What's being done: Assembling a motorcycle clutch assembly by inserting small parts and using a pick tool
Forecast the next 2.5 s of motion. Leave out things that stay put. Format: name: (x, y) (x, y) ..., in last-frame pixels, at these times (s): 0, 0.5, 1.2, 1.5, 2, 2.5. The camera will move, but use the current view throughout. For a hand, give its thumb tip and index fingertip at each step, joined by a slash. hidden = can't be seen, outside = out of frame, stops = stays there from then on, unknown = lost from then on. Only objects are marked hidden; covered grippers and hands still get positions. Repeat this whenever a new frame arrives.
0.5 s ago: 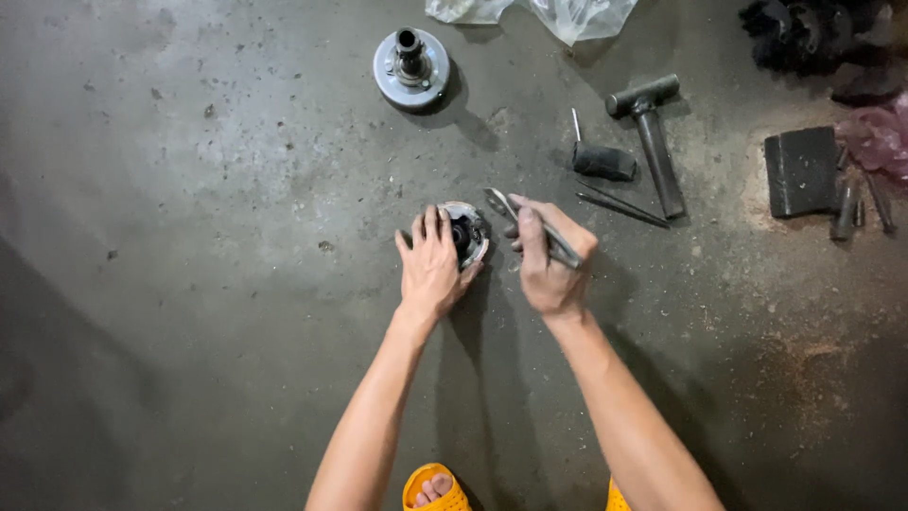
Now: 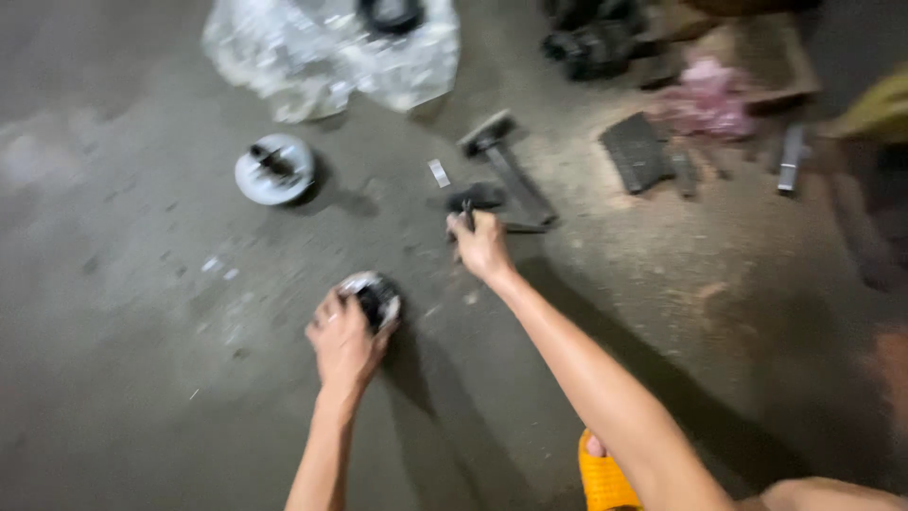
metal pliers: (465, 227) (579, 187) stops
black block with metal pin: (477, 197) (463, 203) (576, 157) stops
pair of thin metal picks: (519, 227) (519, 227) (495, 236) (497, 243) (534, 202) (573, 160)
right hand: (454, 219)/(453, 234) (473, 213)/(471, 181) (503, 237)/(497, 228) (506, 246)/(502, 242) (548, 195)/(558, 171) (492, 179)/(501, 157)

